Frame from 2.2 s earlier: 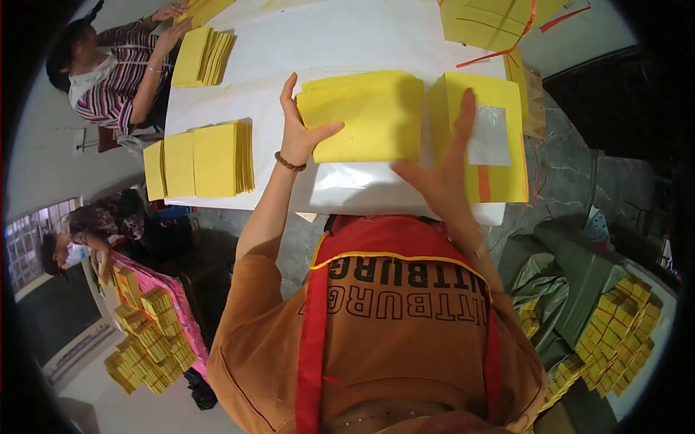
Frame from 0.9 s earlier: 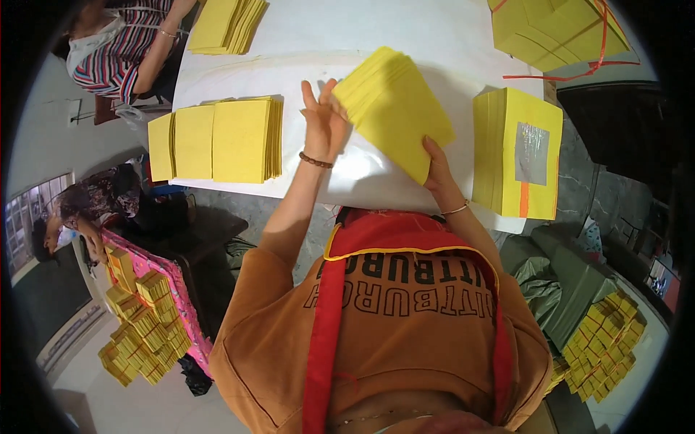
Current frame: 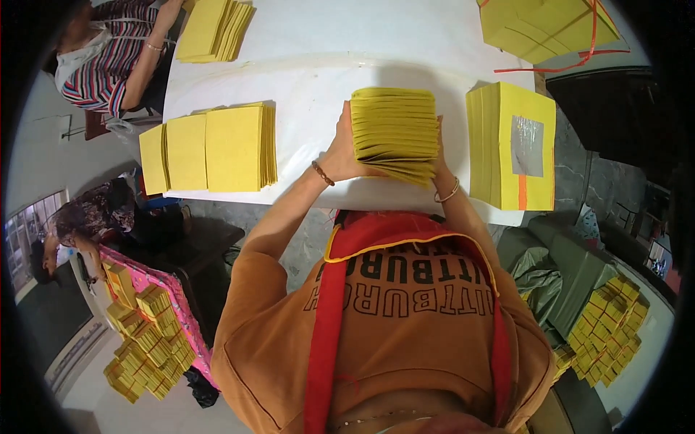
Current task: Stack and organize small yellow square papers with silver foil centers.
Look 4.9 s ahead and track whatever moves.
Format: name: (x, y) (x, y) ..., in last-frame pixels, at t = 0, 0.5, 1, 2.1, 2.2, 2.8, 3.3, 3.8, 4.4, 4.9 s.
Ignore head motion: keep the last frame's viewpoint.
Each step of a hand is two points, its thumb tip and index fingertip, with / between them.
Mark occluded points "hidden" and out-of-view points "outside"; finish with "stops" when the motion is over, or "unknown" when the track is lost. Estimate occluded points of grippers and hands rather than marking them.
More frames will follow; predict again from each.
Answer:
stack of folded yellow papers: (394, 132) (397, 130) (398, 114) (395, 126) (395, 125) (388, 120) (402, 104) (391, 128) (376, 128) (376, 122)
left hand: (386, 169)/(379, 102) (389, 161)/(374, 104) (378, 136)/(362, 105) (380, 160)/(367, 102) (379, 159)/(365, 102) (370, 177)/(363, 118) (375, 137)/(351, 55) (361, 154)/(387, 102) (348, 186)/(317, 102) (365, 151)/(348, 101)
right hand: (437, 114)/(406, 108) (390, 175)/(420, 111) (396, 151)/(413, 111) (396, 157)/(419, 102) (395, 155)/(418, 101) (394, 162)/(401, 114) (402, 141)/(403, 106) (391, 159)/(425, 88) (392, 151)/(417, 92) (395, 170)/(419, 99)

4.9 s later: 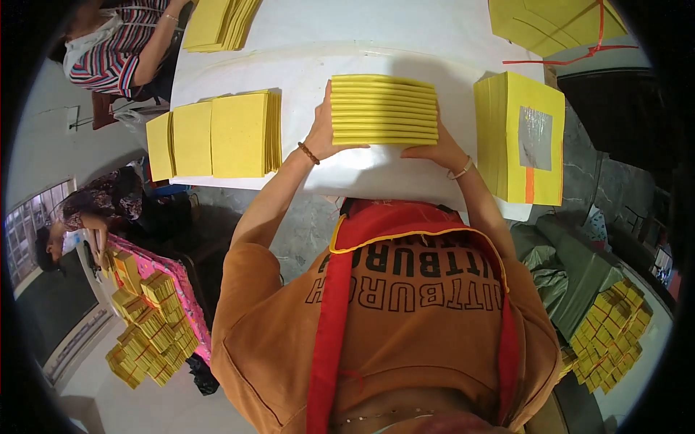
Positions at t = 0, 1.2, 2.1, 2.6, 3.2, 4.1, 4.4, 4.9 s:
stack of folded yellow papers: (383, 111) (399, 96) (393, 102) (385, 109) (379, 92) (386, 162) (388, 161) (375, 123)
left hand: (372, 139)/(356, 89) (376, 141)/(317, 77) (385, 142)/(338, 67) (384, 140)/(380, 104) (361, 128)/(383, 109) (300, 91)/(321, 54) (369, 193)/(382, 101) (344, 129)/(345, 84)
right hand: (402, 159)/(427, 89) (412, 133)/(412, 110) (406, 162)/(437, 70) (391, 142)/(405, 88) (388, 171)/(432, 103) (434, 177)/(425, 122) (415, 166)/(409, 115) (462, 97)/(429, 89)

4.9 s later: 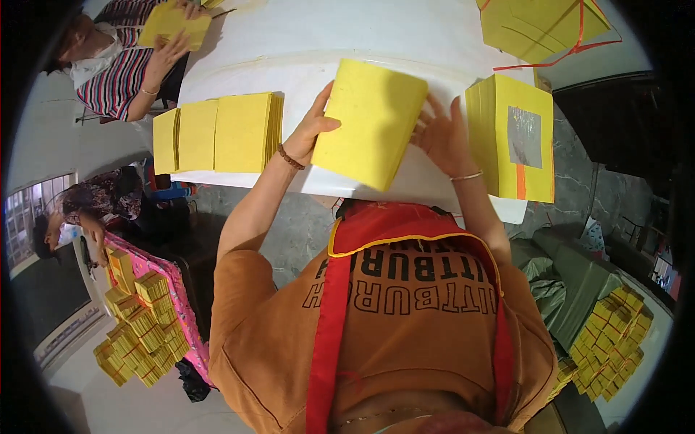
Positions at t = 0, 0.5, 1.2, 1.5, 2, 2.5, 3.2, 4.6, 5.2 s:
stack of folded yellow papers: (369, 123) (411, 117) (441, 134) (439, 135) (432, 138) (428, 133) (422, 131) (371, 60) outside
left hand: (340, 125)/(342, 87) (408, 137)/(363, 72) (411, 134)/(394, 92) (414, 135)/(392, 91) (406, 134)/(382, 84) (406, 134)/(385, 79) (398, 128)/(375, 77) (362, 63)/(332, 13) outside
right hand: (451, 97)/(422, 93) (436, 109)/(410, 103) unknown

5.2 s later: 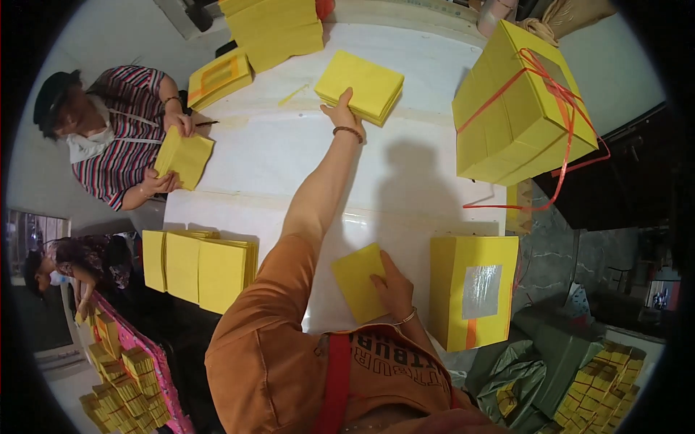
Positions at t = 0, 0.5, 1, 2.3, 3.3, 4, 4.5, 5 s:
stack of folded yellow papers: (361, 87) (371, 96) (366, 99) (371, 164) stops
thick stack of yellow papers with silver foil: (477, 291) (477, 291) (477, 291) (477, 291) (453, 274) (443, 278) stops
folded yellow paper packet: (362, 282) (364, 282) (364, 283) (343, 224) (344, 231) stops
left hand: (350, 90)/(326, 99) (368, 97)/(345, 116) (364, 93)/(344, 120) (338, 228)/(338, 221) (410, 265)/(416, 249) (421, 336)/(428, 319) (421, 325)/(421, 318) (422, 315)/(420, 315)
right hand: (373, 278)/(384, 253) (375, 279)/(383, 254) (373, 276)/(384, 250) (526, 306)/(533, 289) (494, 276)/(481, 258) (459, 329)/(460, 314) (455, 329)/(456, 317) (466, 328)/(466, 306)

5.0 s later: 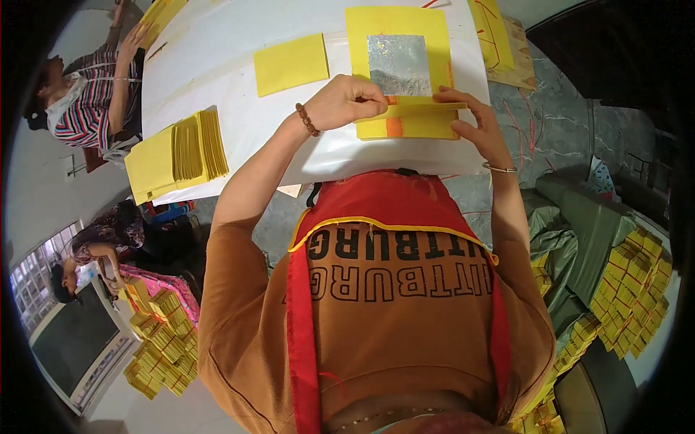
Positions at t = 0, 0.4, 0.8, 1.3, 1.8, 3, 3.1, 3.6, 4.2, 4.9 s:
folded yellow paper packet: (406, 91) (405, 91) (406, 95) (407, 94) (413, 87) (400, 79) (400, 78) (401, 76) (400, 77) (287, 55)
left hand: (382, 108)/(383, 113) (379, 108)/(380, 112) (381, 128)/(398, 121) (386, 135)/(396, 117) (371, 105)/(383, 87) (363, 86)/(363, 90) (365, 83)/(362, 82) (405, 138)/(418, 91) (397, 125)/(402, 85) (282, 70)/(294, 44)
right hand: (450, 124)/(441, 98) (450, 126)/(441, 95) (446, 112)/(437, 99) (449, 111)/(440, 100) (442, 99)/(443, 79) (440, 92)/(447, 73) (441, 93)/(445, 77) (441, 92)/(446, 77) (420, 138)/(425, 103) (456, 95)/(455, 72)

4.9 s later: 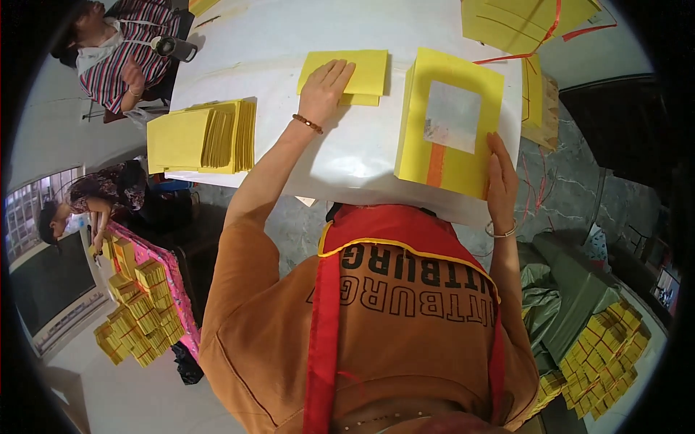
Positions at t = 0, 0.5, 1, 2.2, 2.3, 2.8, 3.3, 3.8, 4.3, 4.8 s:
folded yellow paper packet: hidden hidden hidden (445, 150) (446, 150) (451, 139) (454, 136) (449, 128) stops
left hand: (335, 85)/(354, 63) (340, 102)/(354, 78) (359, 106)/(350, 72) (426, 149)/(425, 151) (426, 149)/(426, 151) (407, 144)/(434, 132) (419, 130)/(412, 129) (420, 117)/(405, 121) (445, 183)/(464, 145) (440, 180)/(460, 145)
right hand: (492, 158)/(496, 135) (485, 161)/(488, 141) (477, 161)/(480, 144) (499, 158)/(478, 147) (497, 158)/(478, 146) (475, 160)/(478, 146) (473, 167)/(471, 164) (475, 147)/(489, 125) (476, 147)/(487, 129) (451, 187)/(466, 158)

